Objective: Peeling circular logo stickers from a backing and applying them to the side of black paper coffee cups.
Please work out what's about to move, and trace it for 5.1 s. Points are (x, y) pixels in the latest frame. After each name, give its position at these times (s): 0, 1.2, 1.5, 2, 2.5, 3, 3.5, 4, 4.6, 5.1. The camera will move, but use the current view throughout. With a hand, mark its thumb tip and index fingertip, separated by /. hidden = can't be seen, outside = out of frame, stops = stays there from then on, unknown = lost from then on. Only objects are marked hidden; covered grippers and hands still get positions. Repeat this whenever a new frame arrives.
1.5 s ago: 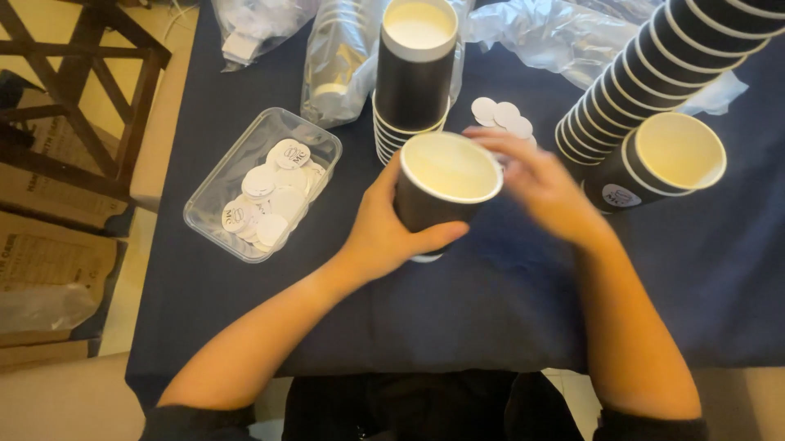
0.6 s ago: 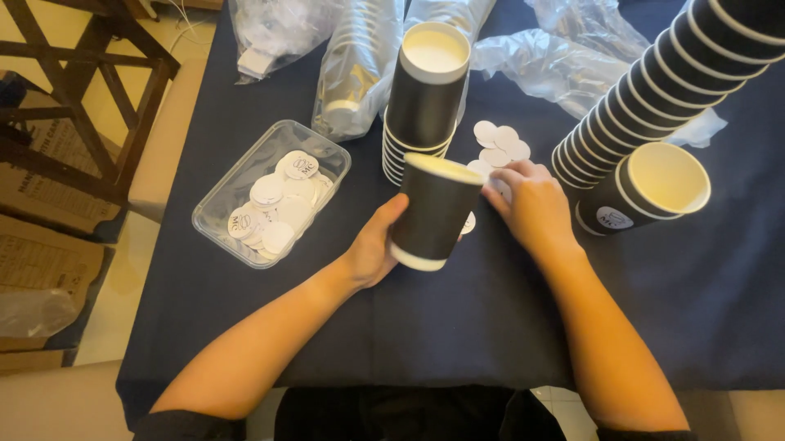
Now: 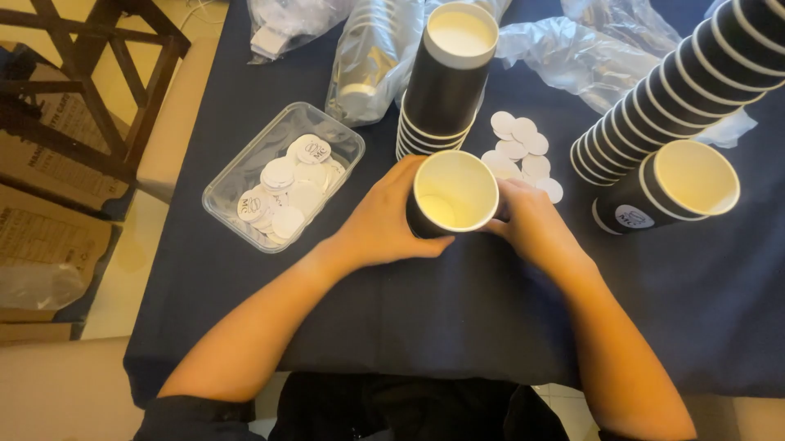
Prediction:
black paper cup: (450, 198) (441, 181) stops
round MC logo sticker: (486, 208) (504, 179) (467, 209) (460, 198) (462, 203) (464, 206) (465, 206) (462, 202) (460, 203) (468, 206)
left hand: (452, 239)/(442, 166) (443, 212)/(451, 208) (458, 225)/(464, 216) (460, 220)/(463, 206) (458, 219)/(464, 204) (462, 227)/(471, 215) (457, 226)/(471, 214) (455, 230)/(471, 218) (456, 228)/(472, 215) (466, 229)/(462, 217)
right hand: (473, 231)/(482, 198) (516, 185)/(510, 170) (478, 222)/(499, 201) (473, 218)/(473, 207) (472, 225)/(471, 218) (473, 233)/(476, 222) (473, 231)/(475, 224) (472, 230)/(474, 221) (472, 229)/(474, 222) (468, 229)/(476, 228)

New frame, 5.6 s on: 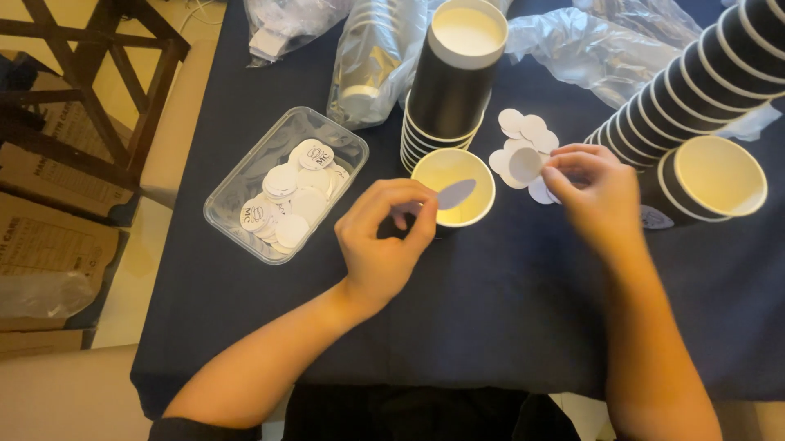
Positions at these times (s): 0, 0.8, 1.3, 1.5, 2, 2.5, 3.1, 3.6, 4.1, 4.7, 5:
black paper cup: (451, 192) (451, 192) (454, 194) (454, 207) (454, 205) (459, 203) (459, 203) (456, 204) (456, 204) (464, 215) (469, 216)
round MC logo sticker: (455, 194) (455, 226) (496, 194) (493, 202) (475, 214) (465, 219) (467, 217) (470, 223) (471, 223) (472, 237) (481, 237)
left hand: (430, 196)/(433, 203) (464, 240)/(465, 256) (481, 241)/(427, 166) (481, 233)/(442, 182) (435, 182)/(446, 155) (436, 190)/(446, 155) (436, 191)/(444, 153) (429, 194)/(441, 151) (429, 197)/(440, 151) (433, 202)/(449, 160) (446, 215)/(452, 166)
right hand: (547, 170)/(546, 171) (468, 247)/(472, 230) (513, 196)/(505, 194) (512, 196)/(499, 192) (496, 206)/(491, 215) (488, 217)/(482, 225) (488, 216)/(486, 228) (478, 226)/(489, 227) (478, 225)/(489, 227) (488, 216)/(527, 198) (502, 215)/(523, 163)

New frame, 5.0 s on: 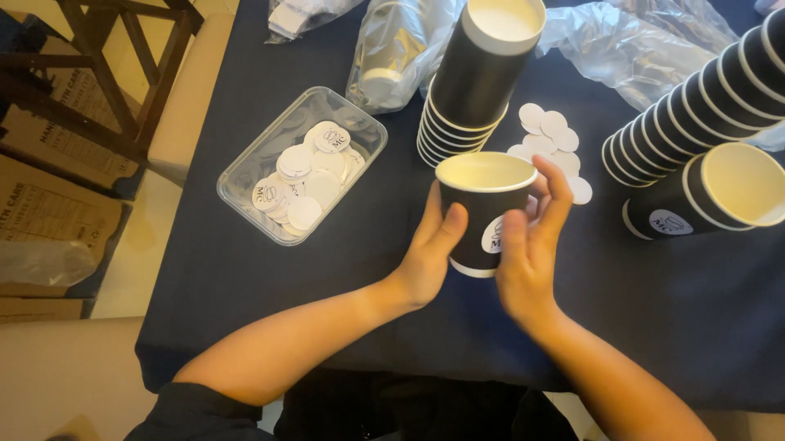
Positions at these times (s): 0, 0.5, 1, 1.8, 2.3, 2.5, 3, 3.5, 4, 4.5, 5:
black paper cup: (483, 212) (475, 207) outside (749, 187) stops
black paper cup: (487, 60) (487, 60) (487, 60) (487, 60) (482, 62) (473, 111) (593, 135) (633, 124) (474, 173) (482, 192) (474, 199)
short stack of black paper cups: (455, 136) (455, 136) (455, 136) (455, 136) (455, 136) (433, 162) (492, 209) (499, 93) stops
left hand: (462, 209)/(468, 160) (445, 199)/(470, 154) (460, 191)/(473, 165) (337, 178)/(323, 169) (464, 186)/(427, 107) (473, 189)/(407, 95) (516, 237)/(496, 162) (500, 149)/(458, 74) (512, 226)/(453, 140) (500, 245)/(439, 143) (357, 148)/(357, 136)
right hand: (519, 213)/(544, 161) (484, 240)/(532, 159) (708, 188)/outside (688, 179)/(720, 169) (434, 118)/(552, 2) (429, 144)/(508, 55) (514, 217)/(569, 56) (550, 191)/(740, 45) (501, 220)/(511, 168) (447, 236)/(525, 163) (439, 244)/(533, 157)

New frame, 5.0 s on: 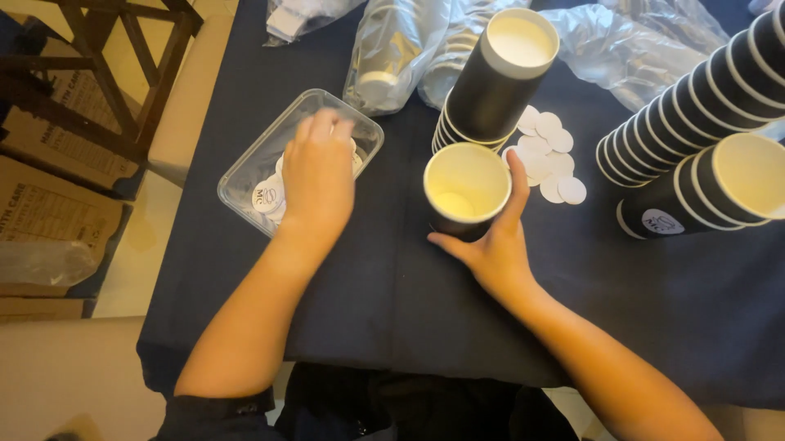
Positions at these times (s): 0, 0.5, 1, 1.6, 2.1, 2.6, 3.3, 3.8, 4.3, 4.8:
left hand: (354, 145)/(354, 134) (343, 140)/(340, 140) (465, 233)/(475, 229) (478, 232)/(483, 222) (466, 234)/(490, 222) (468, 235)/(491, 222) (466, 236)/(493, 224) (471, 236)/(493, 223) (489, 242)/(486, 231) (468, 215)/(465, 217)
right hand: (435, 239)/(527, 153) (483, 227)/(561, 158) (502, 220)/(497, 204) (505, 217)/(500, 209) (493, 229)/(496, 223) (494, 230)/(499, 225) (494, 230)/(500, 223) (491, 231)/(497, 223) (487, 237)/(494, 233) (514, 209)/(524, 207)

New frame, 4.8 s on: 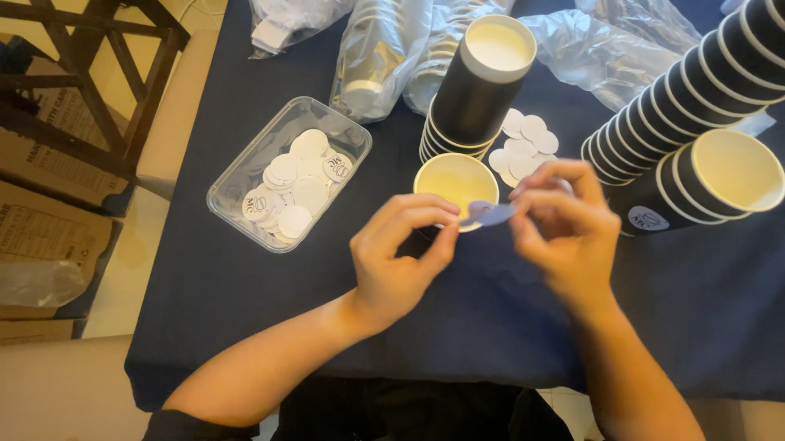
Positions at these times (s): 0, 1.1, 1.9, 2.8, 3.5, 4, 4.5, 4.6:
black paper cup: (455, 192) (455, 192) (444, 190) (440, 208) (455, 203) stops
round MC logo sticker: (477, 213) (462, 227) (542, 185) (495, 198) (474, 223) (469, 216) stops
left hand: (460, 218)/(457, 219) (466, 255)/(457, 264) (471, 223)/(430, 165) (430, 217)/(463, 184) (447, 199)/(459, 171) (453, 201)/(464, 167) stops
right hand: (506, 210)/(516, 208) (456, 267)/(468, 241) (564, 187)/(569, 179) (504, 193)/(516, 178) (494, 220)/(493, 227) (487, 218)/(487, 219) stops

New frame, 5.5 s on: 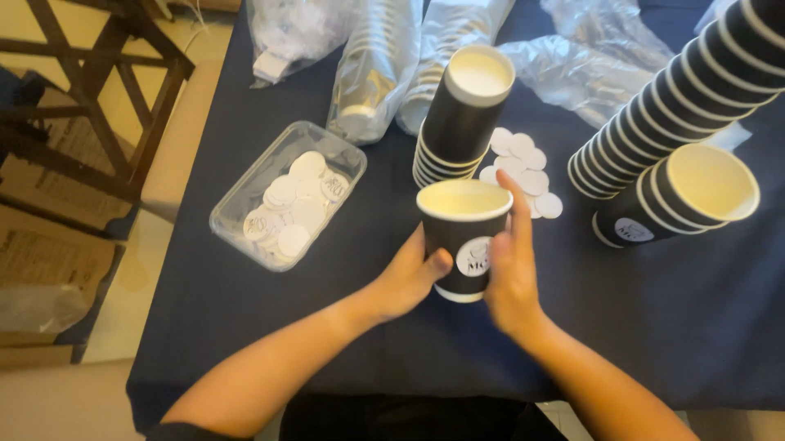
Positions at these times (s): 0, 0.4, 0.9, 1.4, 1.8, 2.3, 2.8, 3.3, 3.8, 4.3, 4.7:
black paper cup: (464, 239) (461, 238) (471, 237) (784, 170) (710, 181) stops
left hand: (454, 251)/(466, 196) (432, 235)/(456, 199) (436, 226)/(461, 196) (362, 182)/(377, 159) (322, 199)/(303, 190) (324, 209)/(315, 194) (323, 182)/(320, 188) (337, 195)/(337, 182) (331, 176)/(329, 170) (449, 234)/(439, 219) (438, 222)/(440, 206)
right hand: (508, 234)/(508, 174) (442, 272)/(511, 172) (483, 249)/(521, 199) (727, 169)/outside (705, 184)/outside (516, 217)/(520, 211) (489, 222)/(481, 223) (488, 223)/(477, 226) (486, 221)/(474, 224) (458, 228)/(462, 211) (459, 233)/(466, 213)

